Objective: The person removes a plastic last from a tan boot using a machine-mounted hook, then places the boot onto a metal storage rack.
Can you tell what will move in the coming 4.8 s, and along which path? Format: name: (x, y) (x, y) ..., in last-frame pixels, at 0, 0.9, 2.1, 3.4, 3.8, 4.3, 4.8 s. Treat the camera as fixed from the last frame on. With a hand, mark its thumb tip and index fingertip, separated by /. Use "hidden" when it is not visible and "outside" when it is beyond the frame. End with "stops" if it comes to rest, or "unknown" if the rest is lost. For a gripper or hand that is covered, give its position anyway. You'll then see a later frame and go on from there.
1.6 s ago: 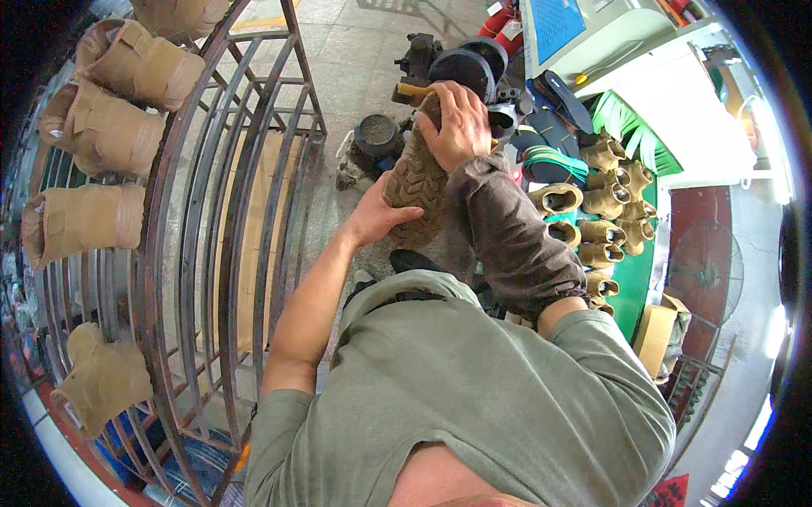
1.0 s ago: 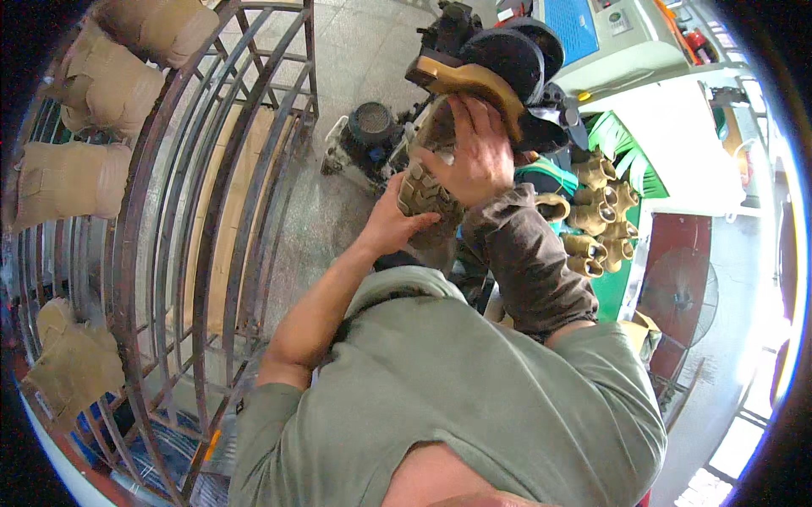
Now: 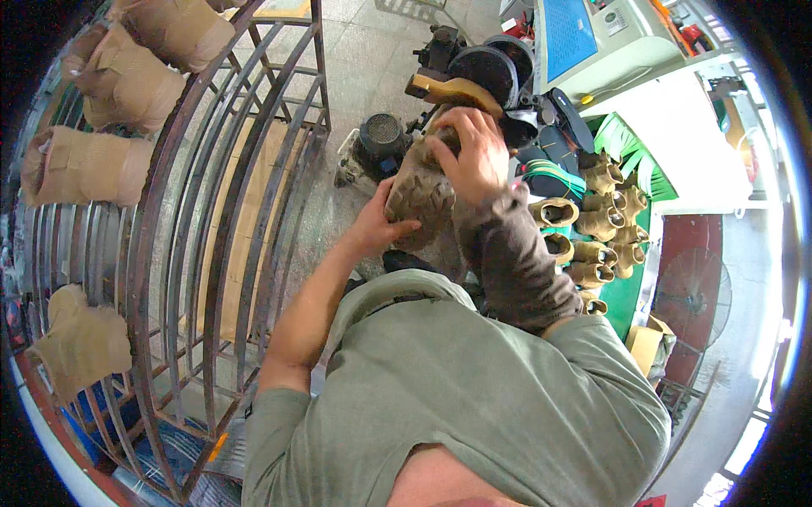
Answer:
tan boot: (422, 190) (478, 246) hidden hidden (82, 270) stops
tan boot: hidden hidden hidden (604, 316) (490, 228) (453, 172) (457, 153)
left hand: (417, 224)/(404, 180) (500, 149)/(501, 150) (221, 349)/(182, 355) (586, 265)/(589, 268) (454, 288)/(456, 231) (457, 225)/(431, 182) (460, 200)/(436, 161)
right hand: (433, 142)/(445, 124) (484, 259)/(488, 239) (423, 277)/(417, 251) (629, 334)/(626, 336) (548, 169)/(519, 162) (473, 109)/(481, 114) (471, 84)/(478, 86)

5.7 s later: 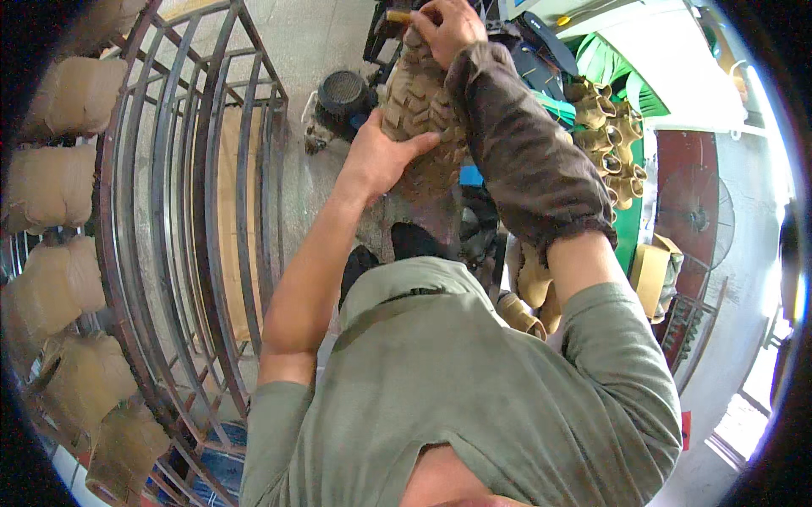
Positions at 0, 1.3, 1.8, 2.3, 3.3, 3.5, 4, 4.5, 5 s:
tan boot: (419, 99) (424, 191) (457, 207) (401, 227) hidden hidden hidden hidden hidden
tan boot: hidden hidden hidden hidden (584, 310) (584, 310) (568, 300) (591, 306) (608, 240)
tan boot: hidden hidden hidden hidden (549, 267) (549, 267) (549, 267) (549, 267) (528, 269)
grey-green plastic shoe last: hidden (420, 92) (460, 115) (335, 359) hidden hidden hidden hidden hidden
left hand: (440, 140)/(411, 114) (402, 239)/(384, 205) (415, 114)/(431, 117) (391, 327)/(343, 308) (163, 483)/(140, 481) (269, 340)/(257, 325) (469, 230)/(479, 206) (523, 233)/(543, 221) (526, 251)/(519, 247)
right hand: (414, 18)/(427, 10) (446, 225)/(467, 179) (474, 234)/(487, 200) (436, 236)/(411, 200) (386, 287)/(373, 265) (464, 255)/(467, 233) (572, 307)/(577, 309) (594, 321)/(594, 320) (599, 243)/(602, 244)

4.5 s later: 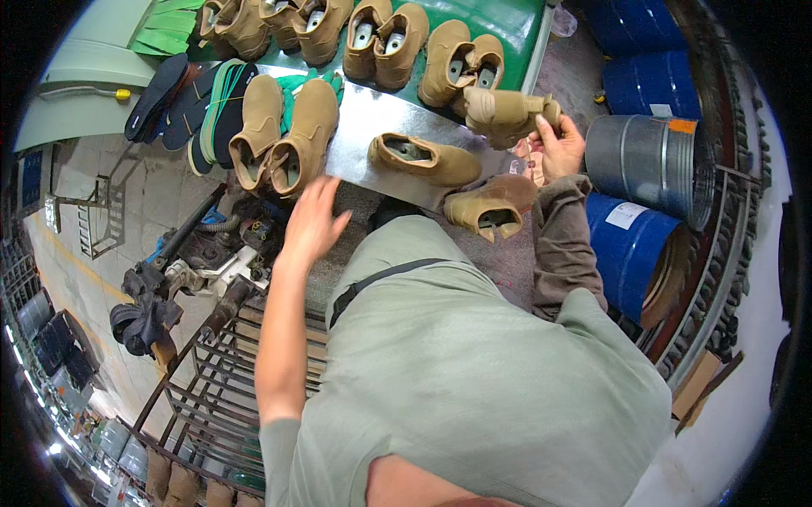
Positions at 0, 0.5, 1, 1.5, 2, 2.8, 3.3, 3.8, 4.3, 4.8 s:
tan boot: (505, 114) (370, 100) (369, 131) (390, 142) hidden hidden hidden hidden hidden hidden
tan boot: (425, 158) (412, 184) (426, 177) stops
tan boot: (482, 66) (482, 66) (482, 66) (490, 96) (272, 321) (221, 342) (219, 358) (223, 348) (231, 365) (229, 372)
left hand: (347, 215)/(338, 178) (386, 184)/(381, 187) (360, 189)/(341, 169) (384, 200)/(355, 172) (314, 341)/(253, 325) (260, 352)/(233, 350) (253, 365)/(228, 364) (243, 361)/(226, 349) (251, 364)/(229, 355) (268, 357)/(234, 358)
right hand: (535, 116)/(535, 111) (375, 115)/(379, 107) (459, 108)/(470, 89) (502, 83)/(508, 79) (193, 284)/(197, 290) (172, 351)/(169, 329) (170, 363)/(163, 346) (171, 357)/(161, 349) (189, 379)/(173, 379) (222, 388)/(189, 398)

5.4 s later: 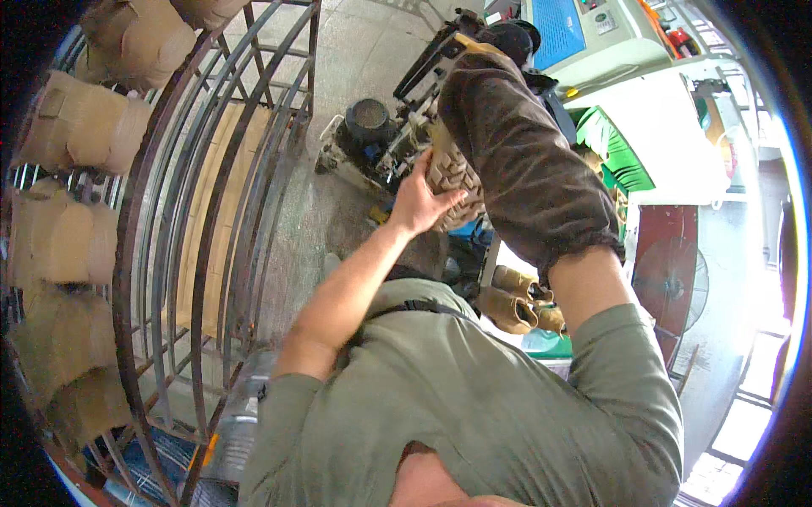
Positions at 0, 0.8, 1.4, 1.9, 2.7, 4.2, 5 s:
tan boot: (452, 177) (452, 239) (125, 480) hidden hidden (113, 481) (113, 481)
tan boot: hidden hidden hidden hidden (561, 328) (446, 141) (441, 154)
grey-green plastic shoe last: hidden (475, 141) outside hidden hidden hidden hidden
left hand: (467, 196)/(435, 149) (496, 142)/(484, 141) outside (112, 439)/(97, 433) (449, 253)/(454, 236) (454, 199)/(427, 168) (448, 187)/(428, 161)
right hand: (433, 94)/(455, 63) (448, 257)/(448, 227) (169, 483)/(120, 456) (341, 335)/(320, 315) (560, 334)/(561, 339) (486, 70)/(486, 75) (450, 77)/(453, 63)

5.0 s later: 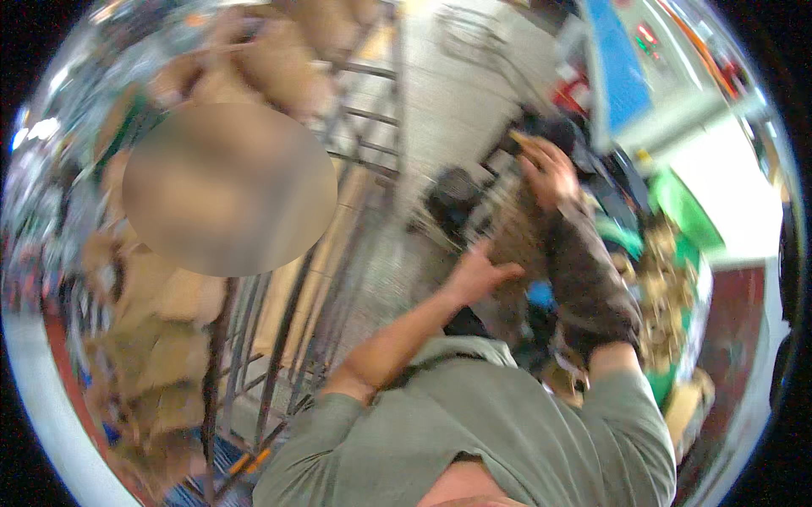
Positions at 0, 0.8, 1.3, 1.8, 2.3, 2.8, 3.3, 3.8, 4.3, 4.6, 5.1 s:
tan boot: (518, 234) (515, 239) (514, 246) (520, 256) (513, 304) (517, 346) outside hidden hidden hidden hidden
tan boot: (639, 387) (639, 387) (639, 387) (639, 387) (639, 387) (639, 387) (639, 387) (639, 387) (639, 387) (628, 389) (651, 398)
grey-green plastic shoe last: hidden hidden hidden hidden (524, 230) (560, 218) outside hidden hidden hidden hidden
grey-green plastic shoe last: (643, 389) (643, 389) (643, 389) (643, 389) (643, 389) (643, 389) (643, 389) (643, 389) (643, 389) (626, 399) hidden
left hand: (520, 270)/(505, 242) (509, 273)/(500, 238) (516, 278)/(503, 246) (530, 279)/(512, 243) (469, 304)/(472, 274) (574, 233)/(571, 222) outside (172, 469)/(164, 456) (385, 348)/(388, 332) (473, 327)/(479, 303) (574, 325)/(583, 318)
right hand: (526, 163)/(529, 147) (520, 200)/(533, 169) (514, 200)/(539, 167) (514, 171)/(541, 142) (516, 323)/(528, 289) (511, 341)/(506, 318) (310, 485)/(284, 481) (285, 461)/(256, 460) (604, 342)/(613, 334) (618, 392)/(623, 395) (648, 404)/(649, 407)

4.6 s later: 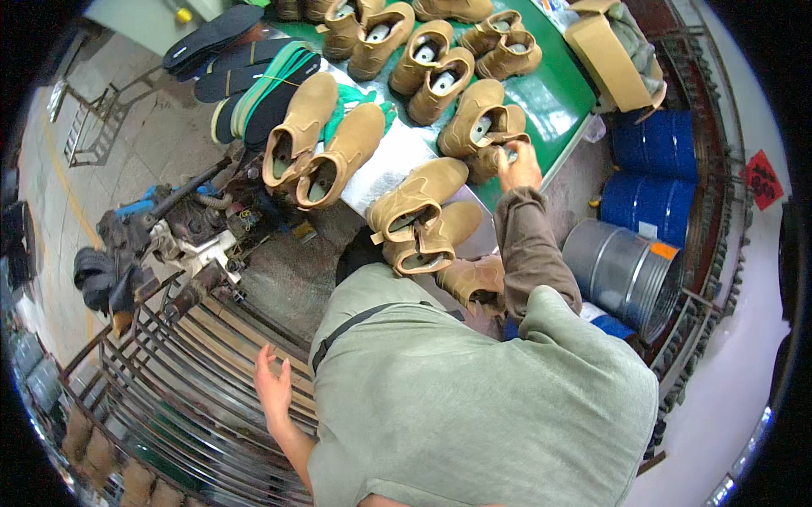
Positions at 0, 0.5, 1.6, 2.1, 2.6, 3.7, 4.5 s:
tan boot: (497, 144) (521, 170) (176, 404) (170, 397) (180, 383) (178, 391) (203, 395)
left hand: (287, 363)/(267, 345) (312, 264)/(312, 239) (238, 354)/(198, 342) (214, 354)/(190, 329) (221, 355)/(193, 332) (229, 340)/(198, 322) (246, 341)/(215, 325)
right hand: (496, 150)/(507, 143) (532, 163)/(542, 161) (133, 333)/(132, 307) (130, 313)/(120, 301) (141, 319)/(131, 312) (149, 351)/(139, 337) (182, 383)/(166, 370)

